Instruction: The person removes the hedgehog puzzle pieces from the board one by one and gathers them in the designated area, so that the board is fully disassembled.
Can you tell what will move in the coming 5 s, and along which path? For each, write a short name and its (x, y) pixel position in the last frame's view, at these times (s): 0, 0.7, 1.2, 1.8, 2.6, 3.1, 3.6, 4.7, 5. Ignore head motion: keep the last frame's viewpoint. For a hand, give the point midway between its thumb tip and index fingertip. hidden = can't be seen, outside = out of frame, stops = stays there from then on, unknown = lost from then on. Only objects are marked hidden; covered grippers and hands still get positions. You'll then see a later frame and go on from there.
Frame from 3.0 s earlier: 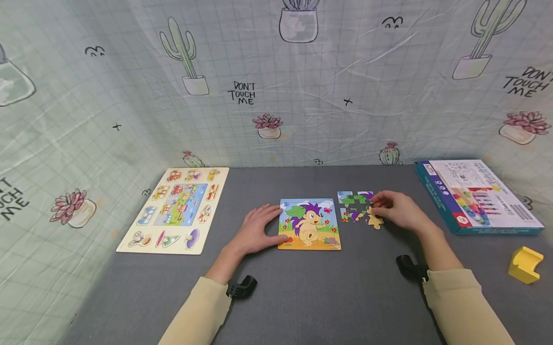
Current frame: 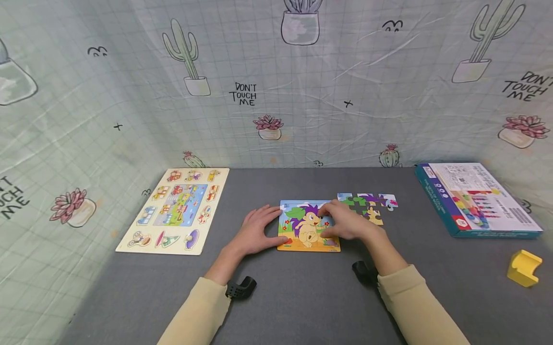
edge puzzle piece with hedgehog snout and red flower: (327, 224) (326, 223) (323, 222) (330, 211) (365, 210) (388, 214) (392, 217) stops
right hand: (318, 226) (319, 222) (321, 220) (333, 209) (365, 205) (386, 209) (391, 210) (390, 217) (389, 216)

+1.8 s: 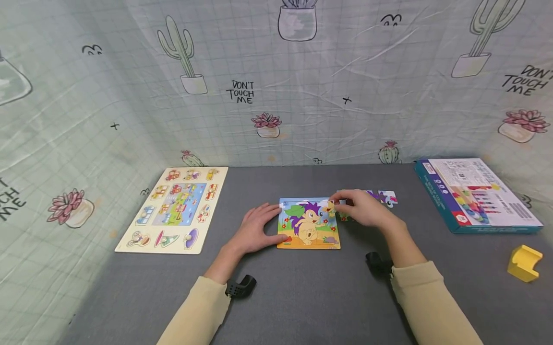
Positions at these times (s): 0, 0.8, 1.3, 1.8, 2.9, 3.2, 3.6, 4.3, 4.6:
edge puzzle piece with hedgehog snout and red flower: (329, 209) (364, 207) (387, 212) (391, 214) stops
right hand: (332, 206) (365, 203) (386, 206) (391, 207) (390, 214) (388, 214) (388, 213) (363, 209) (343, 212)

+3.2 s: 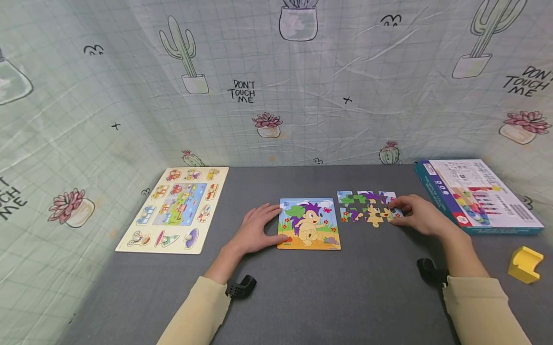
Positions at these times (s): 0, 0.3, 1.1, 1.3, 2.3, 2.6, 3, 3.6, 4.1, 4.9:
orange corner puzzle piece with red mushrooms: (289, 241) (289, 241) (289, 241) (289, 241) (289, 241) (289, 241) (287, 240) (289, 238) (294, 230) (333, 222)
right hand: (389, 214) (389, 214) (364, 210) (343, 213) (288, 231) (289, 232) (288, 233) (287, 227) (294, 218) (335, 212)

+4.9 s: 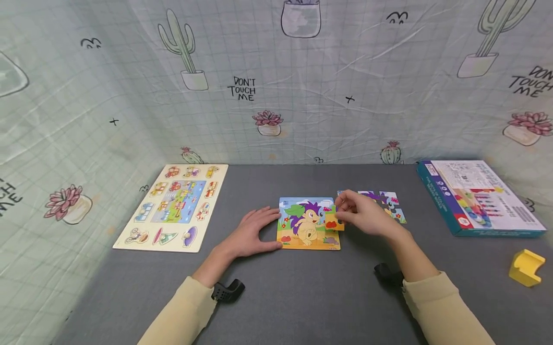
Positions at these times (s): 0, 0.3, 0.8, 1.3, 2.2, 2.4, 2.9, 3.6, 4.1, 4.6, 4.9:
orange corner puzzle piece with red mushrooms: (333, 222) (349, 232) (353, 237) stops
right hand: (334, 212) (347, 223) (352, 228) (352, 231) (347, 237) (348, 237) (343, 229) (309, 233) (310, 237) (311, 234) (311, 232)

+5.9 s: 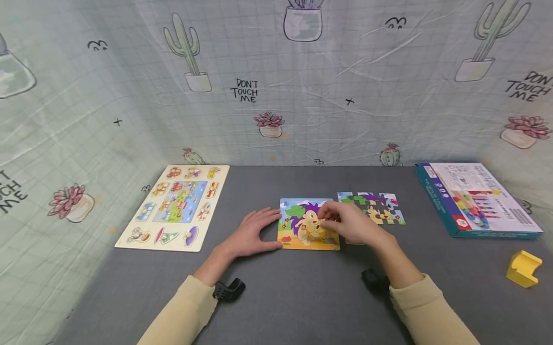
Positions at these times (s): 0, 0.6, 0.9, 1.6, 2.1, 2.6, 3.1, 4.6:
tan and orange hedgehog-feet edge puzzle piece: (314, 228) (351, 226) (367, 231) (379, 237) stops
right hand: (321, 224) (357, 221) (370, 226) (380, 232) (380, 238) (380, 239) (379, 237) (332, 219)

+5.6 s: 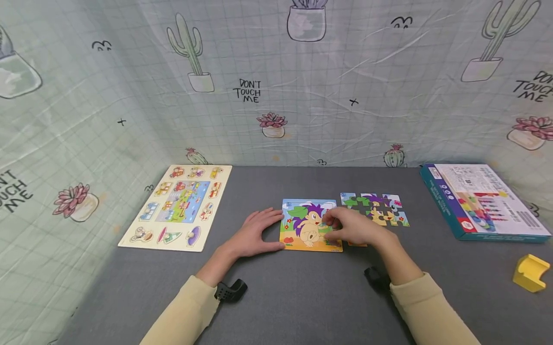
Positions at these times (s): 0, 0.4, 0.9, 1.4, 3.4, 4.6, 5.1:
orange and green corner puzzle piece with purple rock: (331, 243) (331, 243) (331, 242) (330, 239) (354, 230) (405, 242) (410, 241)
right hand: (322, 232) (322, 233) (324, 233) (325, 230) (353, 222) (403, 230) (408, 230)

